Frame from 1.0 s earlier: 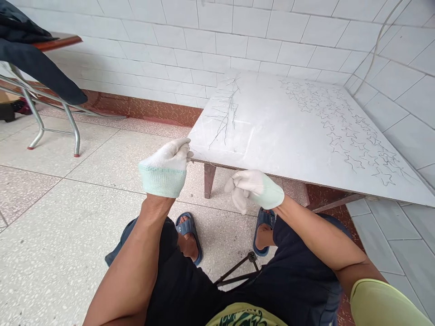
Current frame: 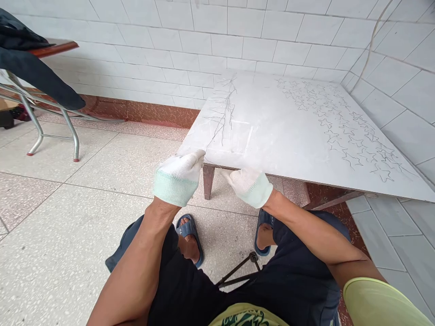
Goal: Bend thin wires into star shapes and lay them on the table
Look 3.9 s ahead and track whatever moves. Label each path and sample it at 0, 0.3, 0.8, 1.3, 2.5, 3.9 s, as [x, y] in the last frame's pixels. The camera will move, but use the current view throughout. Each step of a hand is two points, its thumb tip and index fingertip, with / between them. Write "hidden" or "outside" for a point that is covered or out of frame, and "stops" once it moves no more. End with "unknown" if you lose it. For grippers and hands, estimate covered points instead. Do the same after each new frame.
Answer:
thin metal wire: [214, 166] [213, 165] [214, 165] [210, 155] [214, 150] [239, 133]
left hand: [200, 160]/[206, 153] [198, 157]/[203, 150] [197, 157]/[203, 152] [166, 140]/[185, 139] [196, 157]/[199, 151] [176, 144]/[185, 147]
right hand: [222, 175]/[219, 178] [218, 175]/[225, 190] [221, 186]/[215, 192] [228, 174]/[223, 182] [227, 170]/[230, 181] [249, 153]/[242, 154]

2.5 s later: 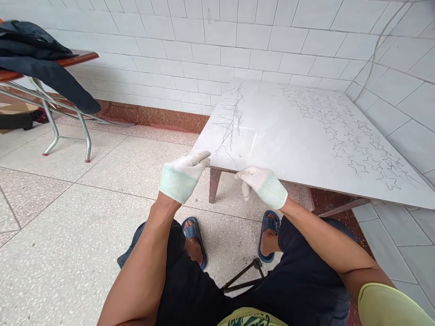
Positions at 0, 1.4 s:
thin metal wire: [224, 154] [247, 138]
left hand: [207, 160]/[210, 154] [190, 148]/[197, 150]
right hand: [237, 173]/[239, 184] [256, 158]/[250, 158]

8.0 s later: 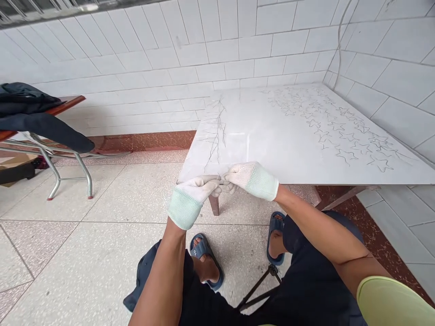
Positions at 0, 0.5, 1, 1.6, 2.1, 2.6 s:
thin metal wire: [222, 180] [224, 182] [229, 185] [225, 183] [226, 183] [228, 187]
left hand: [219, 181]/[221, 182] [222, 180]/[224, 182] [226, 188]/[227, 179] [225, 186]/[225, 193] [223, 185]/[225, 187] [216, 192]/[224, 187]
right hand: [217, 178]/[222, 184] [224, 177]/[224, 183] [229, 184]/[229, 192] [226, 183]/[222, 190] [226, 183]/[217, 189] [234, 192]/[226, 199]

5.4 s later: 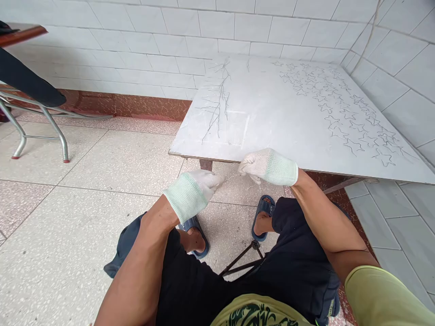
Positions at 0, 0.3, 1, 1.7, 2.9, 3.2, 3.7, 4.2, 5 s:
thin metal wire: [230, 176] [234, 166] [227, 164] [228, 165] [226, 166] [222, 166] [226, 174] stops
right hand: [240, 170]/[245, 177] [244, 160]/[243, 168] [227, 163]/[228, 174] [227, 168]/[225, 176] [236, 164]/[228, 169] [235, 164]/[227, 169] [230, 170]/[225, 178] [225, 171]/[233, 177] [223, 173]/[230, 171]

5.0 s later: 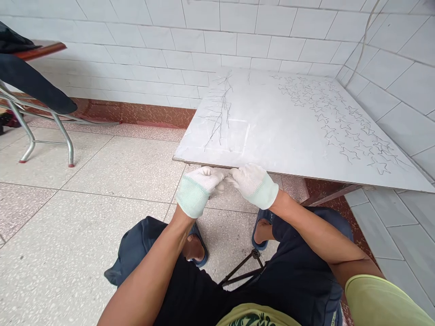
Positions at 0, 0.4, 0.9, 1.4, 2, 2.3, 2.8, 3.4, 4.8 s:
thin metal wire: [227, 177] [229, 174] [224, 171] [226, 175] [226, 176] [222, 174] [218, 175] [213, 172] [201, 170]
left hand: [224, 174]/[221, 184] [223, 174]/[224, 187] [217, 171]/[214, 183] [221, 171]/[216, 184] [224, 176]/[216, 187] [210, 170]/[207, 185] [206, 170]/[203, 185] [196, 168]/[196, 182] [188, 165]/[187, 179]
right hand: [225, 179]/[231, 177] [227, 174]/[226, 180] [233, 176]/[225, 177] [235, 179]/[238, 188] [236, 179]/[236, 181] [230, 177]/[229, 182] [231, 182]/[223, 181] [234, 176]/[237, 187] [244, 161]/[243, 200]

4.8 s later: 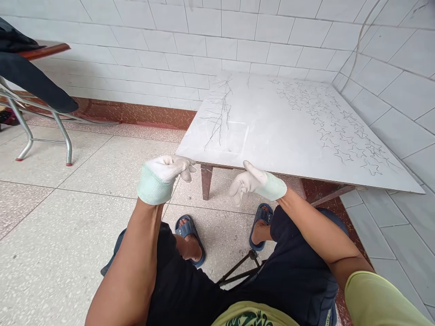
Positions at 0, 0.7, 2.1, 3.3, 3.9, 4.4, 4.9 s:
thin metal wire: [200, 168] [217, 178] [225, 178] [210, 174] [217, 179] [220, 164] [261, 134]
left hand: [188, 163]/[187, 176] [205, 168]/[200, 181] [221, 175]/[219, 184] [206, 169]/[199, 180] [204, 167]/[196, 177] [173, 139]/[199, 162] [189, 149]/[205, 164]
right hand: [242, 159]/[241, 197] [235, 184]/[242, 190] [223, 180]/[235, 185] [227, 193]/[225, 184] [232, 193]/[238, 196] [238, 177]/[241, 184] [265, 149]/[264, 156]

